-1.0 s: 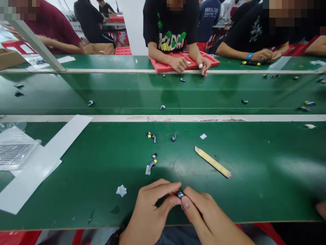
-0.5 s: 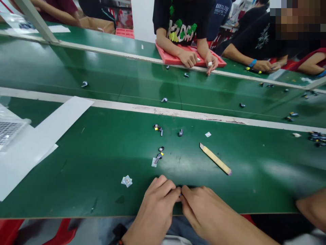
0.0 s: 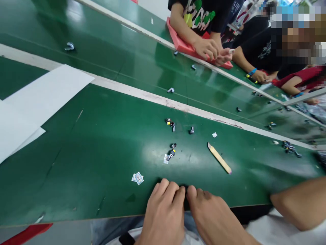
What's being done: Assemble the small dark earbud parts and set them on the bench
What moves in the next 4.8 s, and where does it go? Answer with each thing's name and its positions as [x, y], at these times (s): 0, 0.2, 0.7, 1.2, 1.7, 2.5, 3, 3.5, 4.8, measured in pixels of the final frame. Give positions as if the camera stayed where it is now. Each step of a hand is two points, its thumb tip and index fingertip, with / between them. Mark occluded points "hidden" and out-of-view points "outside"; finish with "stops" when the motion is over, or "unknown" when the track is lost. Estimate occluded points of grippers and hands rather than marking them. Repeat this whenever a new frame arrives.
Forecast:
dark glossy earbud: [191, 191] [191, 192] [192, 192] [209, 189] [206, 192] hidden hidden [202, 200] [209, 212]
left hand: [177, 196]/[187, 197] [178, 198]/[187, 198] [184, 196]/[192, 192] [203, 192]/[216, 184] [195, 192]/[212, 188] [183, 190]/[187, 200] [184, 188]/[188, 196] [202, 204]/[202, 193] [212, 214]/[220, 212]
right hand: [202, 206]/[189, 207] [202, 206]/[188, 204] [196, 199]/[193, 208] [211, 188]/[213, 214] [212, 196]/[199, 193] [203, 200]/[196, 206] [184, 192]/[183, 190] [203, 202]/[210, 228] [213, 213]/[220, 240]

